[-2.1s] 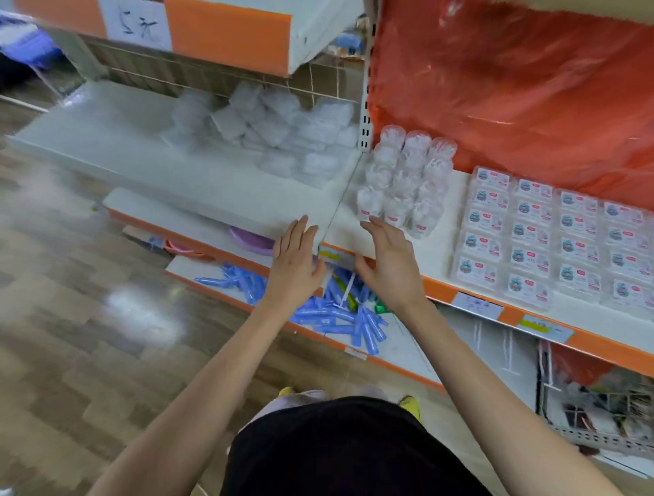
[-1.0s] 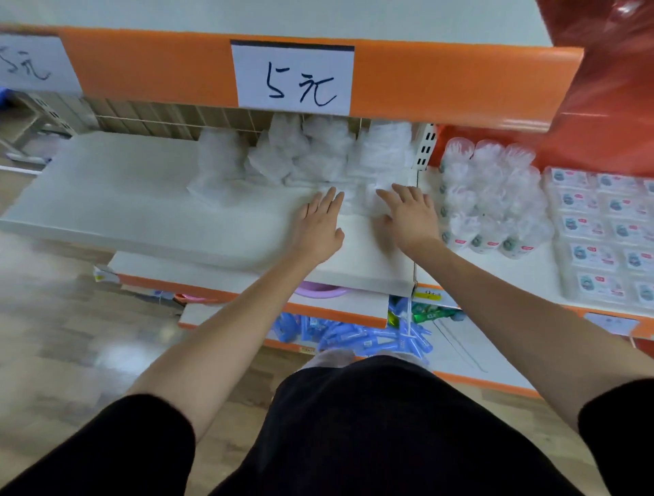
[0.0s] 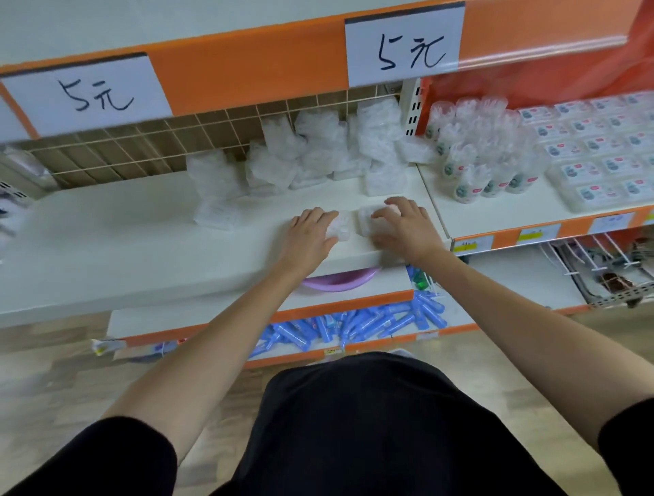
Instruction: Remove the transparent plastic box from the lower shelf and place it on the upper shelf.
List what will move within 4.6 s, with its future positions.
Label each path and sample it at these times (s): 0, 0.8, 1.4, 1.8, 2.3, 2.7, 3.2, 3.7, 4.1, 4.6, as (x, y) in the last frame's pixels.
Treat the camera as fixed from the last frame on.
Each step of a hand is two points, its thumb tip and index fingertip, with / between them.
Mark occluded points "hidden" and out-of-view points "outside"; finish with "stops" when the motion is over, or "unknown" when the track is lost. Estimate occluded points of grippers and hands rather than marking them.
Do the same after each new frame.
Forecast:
transparent plastic box with label: (335, 226) (387, 212) (550, 191) (619, 168) (641, 148) (650, 151) outside outside outside outside
transparent plastic box with label: (377, 220) (437, 206) (617, 189) outside outside outside outside stops
left hand: (335, 237)/(334, 215) (383, 223)/(385, 191) (555, 204)/(556, 170) (622, 178)/(625, 144) (646, 155)/(646, 127) outside/(648, 130) outside outside outside outside/(648, 146)
right hand: (379, 241)/(377, 217) (437, 222)/(442, 200) (619, 207)/(630, 181) outside outside outside outside outside outside outside

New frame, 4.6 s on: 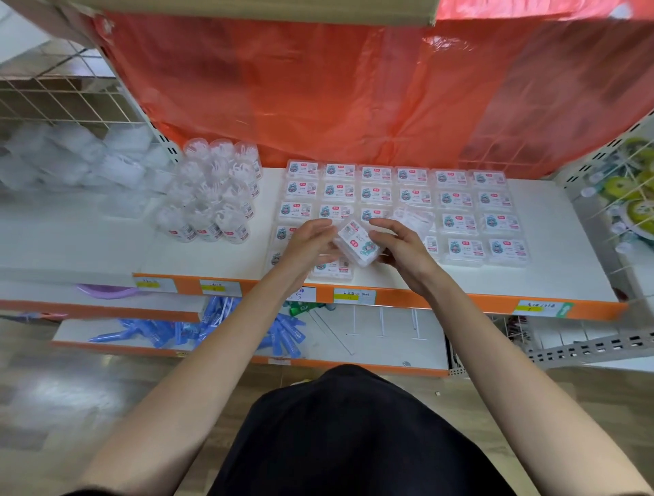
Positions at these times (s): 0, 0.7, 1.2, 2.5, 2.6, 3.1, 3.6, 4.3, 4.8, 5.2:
transparent plastic box with label: (357, 242) (360, 250) (378, 261) (376, 271) stops
transparent plastic box with label: (413, 220) (413, 220) (413, 220) (413, 220) (410, 222) (395, 224) (366, 239) (360, 237) (365, 242) (378, 237)
left hand: (337, 230)/(333, 224) (341, 240)/(354, 232) (339, 265)/(339, 246) (346, 278)/(340, 255) (348, 272)/(341, 253) (342, 241)/(339, 233) (346, 231)/(341, 226) (338, 216)/(344, 231) (347, 239)/(350, 217) (359, 233)/(354, 223)
right hand: (371, 235)/(368, 224) (357, 267)/(359, 230) (373, 273)/(385, 245) (391, 254)/(401, 242) (401, 240)/(414, 226) (393, 240)/(411, 213) (370, 257)/(381, 217) (375, 248)/(377, 229) (379, 229)/(379, 230) (379, 244)/(387, 228)

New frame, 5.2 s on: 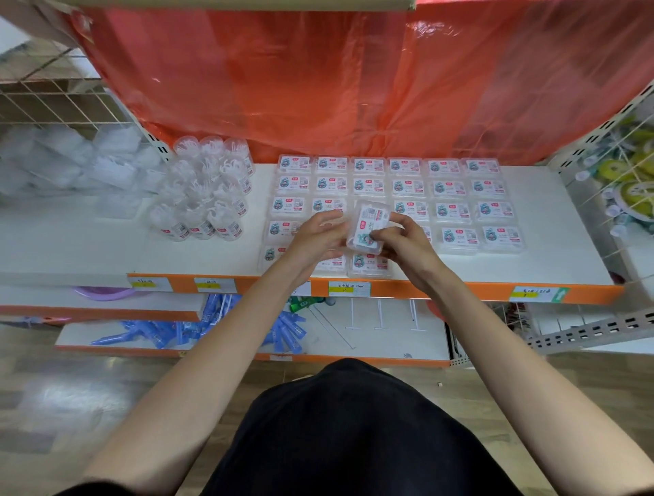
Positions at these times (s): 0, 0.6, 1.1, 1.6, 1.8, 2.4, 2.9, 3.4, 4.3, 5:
transparent plastic box with label: (368, 227) (393, 249) (430, 265) (429, 266) (370, 270) stops
transparent plastic box with label: (118, 206) (118, 206) (118, 206) (118, 206) (118, 206) (118, 206) (118, 206) (118, 206) (65, 222) (66, 223)
left hand: (350, 224)/(345, 215) (372, 227)/(383, 226) (381, 271)/(377, 245) (377, 271)/(374, 246) (378, 271)/(374, 246) (334, 261)/(319, 224) (126, 303)/(102, 268) (15, 305)/outside outside outside/(5, 160)
right hand: (371, 236)/(379, 219) (380, 265)/(389, 228) (415, 280)/(429, 253) (420, 284)/(420, 264) (419, 283)/(416, 267) (368, 268)/(369, 241) (173, 277)/(177, 244) (60, 270)/(73, 231) (31, 234)/(46, 217) (36, 233)/(46, 211)

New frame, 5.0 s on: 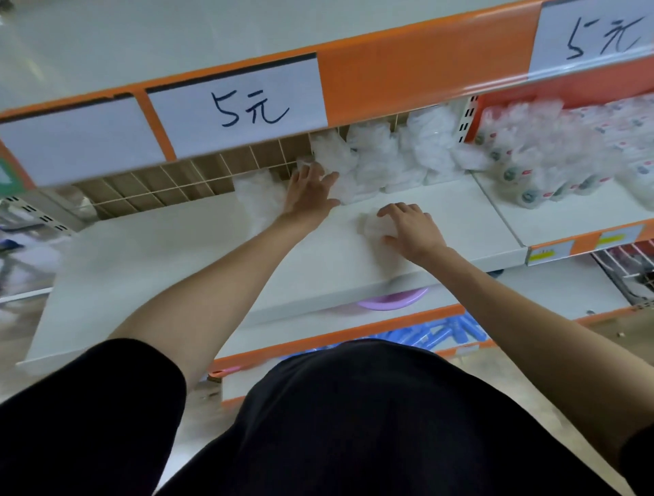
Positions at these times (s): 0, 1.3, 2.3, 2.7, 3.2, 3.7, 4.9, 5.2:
transparent plastic box with label: (380, 226) (465, 217) outside outside outside outside outside outside
transparent plastic box with label: (329, 182) (415, 225) outside outside outside hidden outside outside
left hand: (338, 197)/(332, 167) (420, 245)/(405, 206) outside outside outside outside outside outside
right hand: (387, 236)/(383, 212) (465, 235)/(474, 200) outside outside outside outside outside outside

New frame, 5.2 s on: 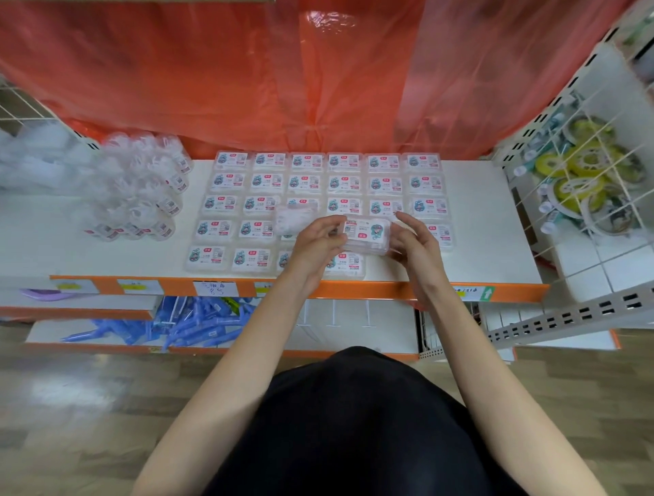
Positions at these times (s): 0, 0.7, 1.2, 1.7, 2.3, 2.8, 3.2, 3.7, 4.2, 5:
transparent plastic box with label: (365, 234) (374, 233) (384, 244) (392, 264) stops
transparent plastic box with label: (294, 219) (294, 219) (294, 219) (294, 219) (294, 219) (294, 219) (300, 221) (344, 227) (354, 229) (356, 229)
left hand: (348, 240)/(348, 219) (354, 230)/(356, 219) (357, 234)/(354, 222) (355, 273)/(350, 249) (355, 272)/(350, 248) (345, 257)/(341, 235) (302, 233)/(291, 199) (349, 244)/(339, 201) (326, 205)/(338, 231) (337, 231)/(334, 204)
right hand: (391, 230)/(393, 216) (367, 248)/(386, 228) (374, 261)/(387, 232) (386, 282)/(396, 254) (395, 271)/(396, 258) (391, 260)/(392, 252) (359, 252)/(354, 243) (360, 217)/(368, 213) (371, 234)/(377, 213) (373, 221)/(371, 217)

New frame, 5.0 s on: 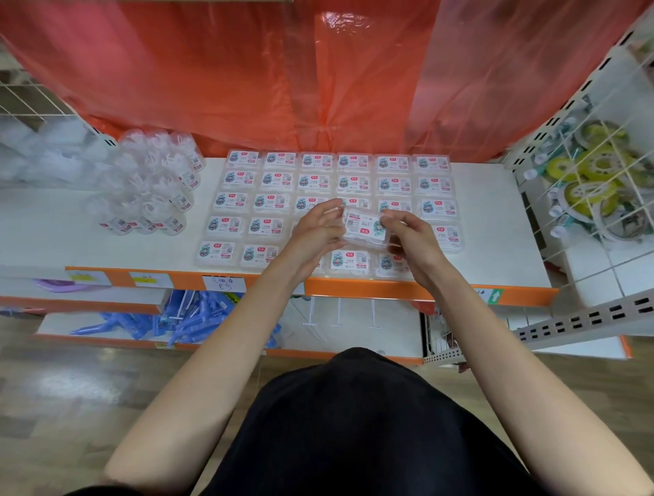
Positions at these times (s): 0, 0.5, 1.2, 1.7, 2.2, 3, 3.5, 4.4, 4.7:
transparent plastic box with label: (365, 227) (361, 219) (380, 239) (439, 248) (449, 267) (444, 267) (444, 267) hidden hidden
left hand: (345, 229)/(343, 202) (353, 225)/(347, 213) (364, 223)/(372, 217) (393, 276)/(394, 246) (393, 275)/(395, 248) (388, 274)/(382, 239) (211, 270)/(189, 234) outside outside
right hand: (381, 220)/(380, 216) (368, 237)/(384, 219) (375, 260)/(384, 226) (429, 266)/(446, 243) (440, 285)/(453, 262) (435, 277)/(442, 260) (258, 272)/(266, 239) outside outside

